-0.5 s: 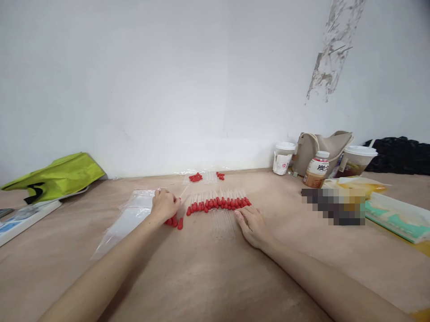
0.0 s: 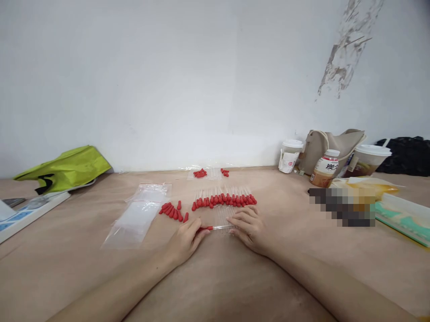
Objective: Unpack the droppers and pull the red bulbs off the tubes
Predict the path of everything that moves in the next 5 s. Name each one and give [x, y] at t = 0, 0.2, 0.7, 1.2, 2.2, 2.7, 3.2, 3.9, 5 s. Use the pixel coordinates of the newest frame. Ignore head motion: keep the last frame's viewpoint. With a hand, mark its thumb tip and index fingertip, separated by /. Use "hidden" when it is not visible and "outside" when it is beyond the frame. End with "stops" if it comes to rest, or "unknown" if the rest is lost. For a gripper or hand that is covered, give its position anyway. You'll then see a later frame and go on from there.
red rubber bulb: [207, 229] [208, 227] [212, 234] [203, 230] [167, 204] [167, 205] hidden hidden hidden
clear dropper tube: [223, 227] [224, 228] [224, 234] [233, 226] [237, 218] hidden hidden hidden hidden
red rubber bulb: [194, 207] [194, 207] [194, 207] [194, 207] [194, 207] [194, 207] [194, 205] [210, 228] [196, 220]
clear dropper tube: hidden hidden hidden hidden hidden hidden [196, 194] [225, 223] [236, 214]
left hand: [206, 232]/[207, 231] [209, 231]/[211, 226] [209, 235]/[209, 241] [202, 231]/[204, 235] [171, 206]/[165, 205] [171, 204]/[166, 205] [196, 210]/[189, 211] [204, 231]/[207, 230] [193, 223]/[199, 219]
right hand: [232, 230]/[227, 221] [228, 230]/[222, 225] [231, 233]/[230, 236] [239, 226]/[238, 230] [235, 220]/[236, 216] [232, 226]/[233, 213] [245, 210]/[241, 211] [233, 227]/[227, 212] [244, 216]/[238, 214]

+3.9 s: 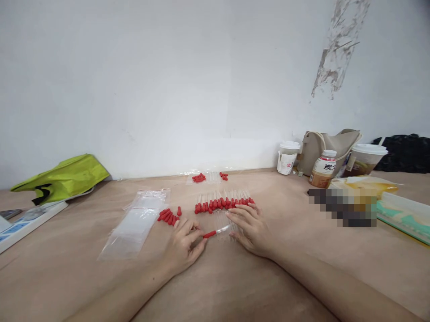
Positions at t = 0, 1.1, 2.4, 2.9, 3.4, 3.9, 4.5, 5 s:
red rubber bulb: [210, 234] [195, 227] [164, 216] hidden hidden hidden hidden hidden
clear dropper tube: [225, 228] [236, 219] [235, 225] hidden hidden hidden hidden hidden
red rubber bulb: [197, 209] [197, 209] [197, 209] [199, 208] [184, 212] [210, 232] [213, 238] [202, 236]
clear dropper tube: hidden hidden hidden hidden [196, 200] [226, 231] [225, 238] [233, 231]
left hand: [204, 237]/[207, 236] [192, 230]/[198, 225] [169, 218]/[169, 214] [203, 206]/[195, 210] [195, 206]/[190, 212] [205, 234]/[204, 232] [215, 241]/[216, 239] [204, 237]/[206, 240]
right hand: [233, 232]/[227, 216] [244, 220]/[239, 218] [235, 237]/[234, 220] [245, 214]/[242, 219] [244, 217]/[242, 207] [232, 236]/[226, 227] [232, 237]/[228, 239] [241, 232]/[236, 233]

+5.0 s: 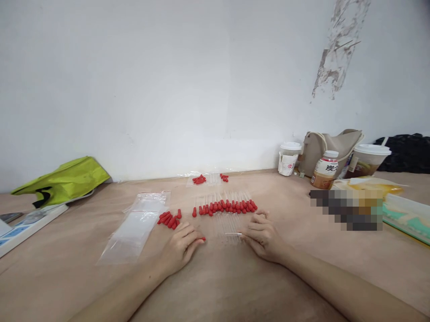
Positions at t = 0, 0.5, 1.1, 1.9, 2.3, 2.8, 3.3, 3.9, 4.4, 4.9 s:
red rubber bulb: [202, 241] [169, 209] [167, 216] hidden hidden hidden hidden hidden hidden hidden
clear dropper tube: [234, 234] [222, 218] [213, 232] hidden hidden hidden hidden hidden hidden hidden
red rubber bulb: [194, 212] [194, 212] [194, 212] [194, 212] [195, 211] [203, 237] [210, 243] [213, 252] [187, 223] [167, 209]
clear dropper tube: [196, 201] [196, 201] [196, 201] [196, 201] [196, 200] [222, 230] [226, 243] [225, 252] [239, 216] [241, 227]
left hand: [204, 241]/[206, 244] [167, 210]/[170, 206] [172, 218]/[170, 218] [191, 217]/[185, 218] [197, 214]/[190, 217] [197, 241]/[199, 240] [210, 250]/[213, 236] [207, 253]/[212, 256] [184, 226]/[190, 220] [168, 211]/[163, 205]
right hand: [242, 235]/[236, 236] [228, 222]/[226, 225] [206, 249]/[213, 235] [239, 226]/[237, 221] [249, 224]/[244, 223] [237, 238]/[233, 216] [231, 243]/[226, 243] [233, 250]/[231, 253] [251, 222]/[244, 219] [245, 226]/[243, 225]

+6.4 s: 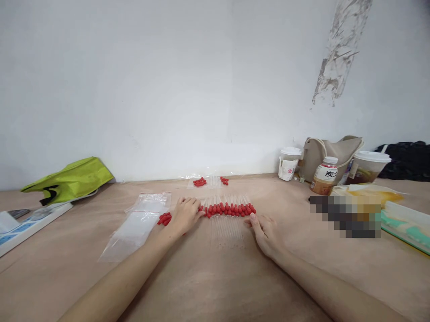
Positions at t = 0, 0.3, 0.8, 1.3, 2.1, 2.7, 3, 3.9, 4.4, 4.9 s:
red rubber bulb: [200, 209] [197, 223] [215, 238] [215, 247] [171, 200] [170, 211] [169, 216] hidden hidden hidden
clear dropper tube: hidden [214, 213] [229, 238] [226, 246] [239, 217] [239, 230] [237, 233] hidden hidden hidden
left hand: [204, 211]/[199, 212] [195, 225]/[194, 228] [210, 242]/[210, 241] [216, 250]/[214, 250] [172, 200]/[173, 198] [174, 211]/[169, 209] [174, 213]/[170, 213] [197, 208]/[194, 212] [202, 203]/[199, 199] [199, 201]/[196, 206]
right hand: [253, 216]/[245, 224] [243, 228]/[242, 211] [233, 240]/[228, 237] [232, 244]/[230, 248] [245, 221]/[241, 220] [235, 232]/[235, 226] [233, 239]/[234, 227] [250, 219]/[247, 219] [245, 225]/[244, 222] [246, 230]/[242, 227]

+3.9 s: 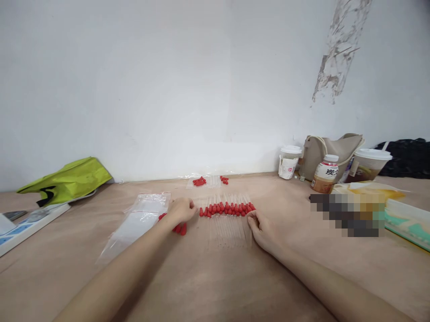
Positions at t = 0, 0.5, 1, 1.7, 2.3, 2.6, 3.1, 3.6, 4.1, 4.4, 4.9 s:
red rubber bulb: [202, 212] [202, 212] [201, 220] [200, 238] [213, 250] [214, 252] [178, 209] [166, 208] [165, 215] hidden hidden
clear dropper tube: hidden hidden [203, 192] [219, 236] [226, 249] [226, 251] [232, 225] [214, 221] [208, 232] hidden hidden
left hand: [196, 207]/[194, 211] [201, 202]/[199, 199] [199, 201]/[196, 206] [202, 238]/[203, 232] [213, 254]/[215, 250] [212, 253]/[209, 258] [176, 213]/[181, 211] [167, 208]/[164, 205] [167, 204]/[166, 210] [183, 212]/[183, 215] [211, 213]/[210, 207]
right hand: [251, 218]/[248, 218] [245, 224]/[244, 222] [246, 229]/[242, 226] [245, 223]/[241, 225] [232, 248]/[227, 249] [234, 250]/[229, 252] [242, 228]/[237, 227] [217, 225]/[216, 228] [199, 248]/[212, 236] [233, 213]/[235, 216] [254, 218]/[252, 221]

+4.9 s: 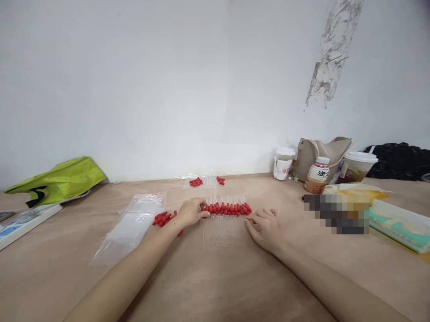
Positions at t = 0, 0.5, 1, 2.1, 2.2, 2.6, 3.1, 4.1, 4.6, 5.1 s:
red rubber bulb: [203, 207] [197, 208] [210, 240] [232, 245] [245, 232] [255, 216] [252, 217] [250, 221] [250, 221] hidden
clear dropper tube: hidden [210, 194] [224, 235] [215, 245] [197, 238] [191, 221] [193, 230] hidden hidden hidden
clear dropper with red bulb: hidden hidden [204, 208] [204, 208] [204, 208] [204, 208] [204, 208] [203, 209] [205, 222] [208, 244]
left hand: [208, 213]/[207, 208] [195, 212]/[195, 205] [204, 244]/[208, 240] [197, 245]/[202, 249] [191, 242]/[197, 245] [186, 233]/[194, 231] [202, 239]/[198, 227] [203, 212]/[201, 215] unknown
right hand: [250, 218]/[248, 221] [248, 221]/[245, 216] [227, 243]/[220, 232] [236, 243]/[236, 244] [242, 235]/[242, 239] [253, 220]/[250, 218] [249, 221]/[250, 221] [253, 214]/[256, 221] [254, 214]/[257, 220] [233, 245]/[231, 224]

